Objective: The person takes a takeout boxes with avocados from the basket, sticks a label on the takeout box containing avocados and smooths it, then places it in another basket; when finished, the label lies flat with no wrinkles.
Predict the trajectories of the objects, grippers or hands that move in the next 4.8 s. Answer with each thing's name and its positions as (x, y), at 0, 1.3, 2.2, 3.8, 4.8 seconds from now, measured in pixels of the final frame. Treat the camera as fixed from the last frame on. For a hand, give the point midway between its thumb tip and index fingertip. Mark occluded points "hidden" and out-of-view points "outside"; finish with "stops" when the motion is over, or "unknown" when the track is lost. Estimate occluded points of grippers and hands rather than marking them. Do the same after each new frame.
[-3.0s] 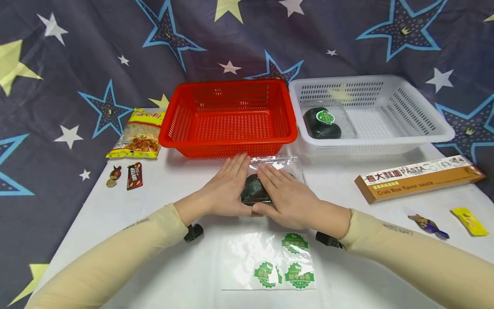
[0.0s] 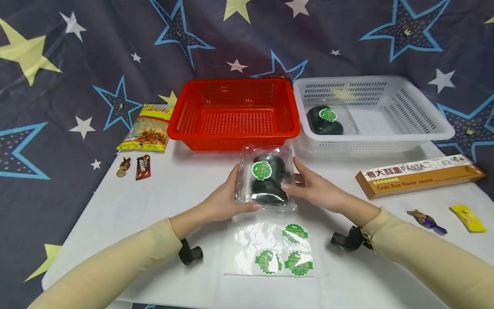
clear takeout box of avocados with green label: (267, 179) (273, 180) (282, 183) (424, 91) (392, 110)
left hand: (256, 183) (264, 187) (310, 129) (310, 132) unknown
right hand: (297, 172) (303, 174) (311, 178) (459, 67) unknown

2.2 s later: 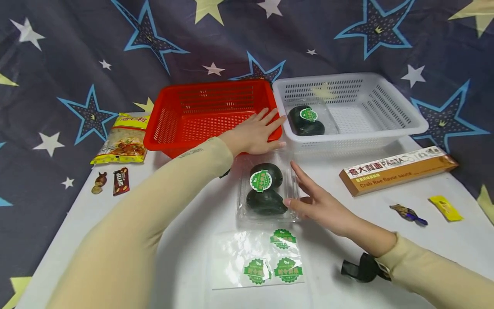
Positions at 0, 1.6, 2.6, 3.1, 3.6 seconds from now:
clear takeout box of avocados with green label: (266, 189) (398, 87) (369, 107) (357, 116) hidden
right hand: (295, 182) (428, 63) unknown

